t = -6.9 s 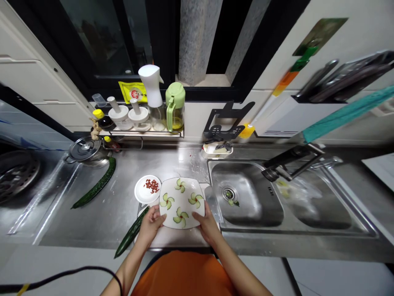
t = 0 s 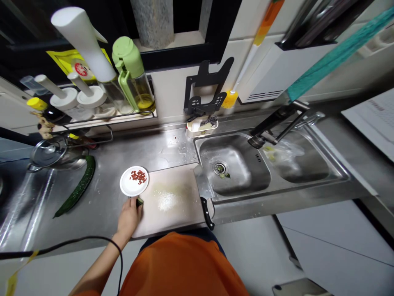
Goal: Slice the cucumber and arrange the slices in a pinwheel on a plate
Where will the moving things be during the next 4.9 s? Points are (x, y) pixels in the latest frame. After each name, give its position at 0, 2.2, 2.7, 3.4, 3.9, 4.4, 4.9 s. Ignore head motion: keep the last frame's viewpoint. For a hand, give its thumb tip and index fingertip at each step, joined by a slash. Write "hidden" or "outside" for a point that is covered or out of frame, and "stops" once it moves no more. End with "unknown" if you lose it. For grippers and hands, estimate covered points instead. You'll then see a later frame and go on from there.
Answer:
white square plate: hidden hidden hidden (242, 206) (179, 154) (173, 152) (170, 154)
small clump of cucumber slices: hidden hidden hidden (267, 217) (178, 170) (169, 167) (158, 173)
left hand: (139, 205)/(138, 198) (139, 206)/(138, 198) (140, 205)/(138, 198) (140, 206)/(138, 198) (140, 206)/(138, 197) (155, 189)/(150, 182) (162, 167)/(162, 170)

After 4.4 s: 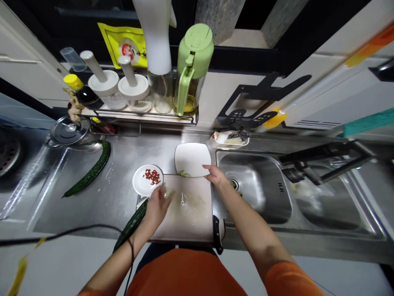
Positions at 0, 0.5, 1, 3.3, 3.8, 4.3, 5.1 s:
cut cucumber: (131, 224) (131, 224) (131, 224) (137, 221) (137, 219) (157, 220) (176, 210)
black-handled kitchen knife: (217, 215) (217, 215) (217, 215) (217, 215) (217, 215) (217, 215) (222, 208)
small clump of cucumber slices: (184, 173) (173, 178) hidden hidden hidden hidden hidden
left hand: (170, 197)/(164, 187) (179, 173)/(178, 176) (181, 196)/(180, 198) (148, 212)/(145, 202) (147, 212)/(144, 201) (168, 215)/(170, 203) (184, 207)/(185, 196)

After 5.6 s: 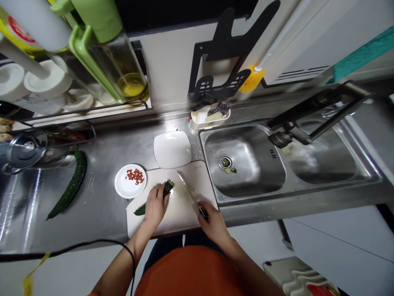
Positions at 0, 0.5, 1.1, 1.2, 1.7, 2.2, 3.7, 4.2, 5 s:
black-handled kitchen knife: (193, 197) (188, 194) (184, 192) (183, 195) (187, 201) (188, 201) (183, 196) (181, 191) (182, 190)
left hand: (168, 196)/(166, 184) (175, 201)/(175, 189) stops
right hand: (203, 213)/(198, 204) (197, 208)/(193, 204) (199, 207)/(188, 198) (202, 213)/(190, 202) (207, 221)/(193, 209) (208, 219)/(194, 209) (200, 211)/(190, 208) (197, 204)/(186, 201) (198, 206)/(188, 202)

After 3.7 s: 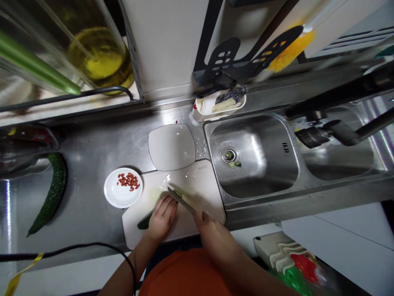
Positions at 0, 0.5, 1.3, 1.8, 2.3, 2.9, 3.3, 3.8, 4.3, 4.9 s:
black-handled kitchen knife: (187, 205) (184, 200) (184, 197) (193, 213) (193, 213) (192, 212) (191, 210) (186, 203) (184, 201) (191, 210)
right hand: (208, 225)/(194, 218) (203, 216)/(189, 210) (203, 217)/(192, 210) (217, 233)/(202, 224) (219, 235)/(202, 225) (215, 230)/(202, 226) (212, 227)/(199, 223) (206, 221)/(193, 214) (200, 215)/(191, 212) (214, 230)/(200, 219)

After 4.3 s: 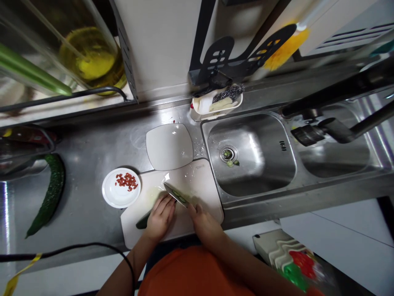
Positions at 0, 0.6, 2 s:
black-handled kitchen knife: (182, 200) (189, 209) (189, 209)
right hand: (198, 214)/(189, 211) (211, 228)/(197, 218) (212, 228)/(198, 224)

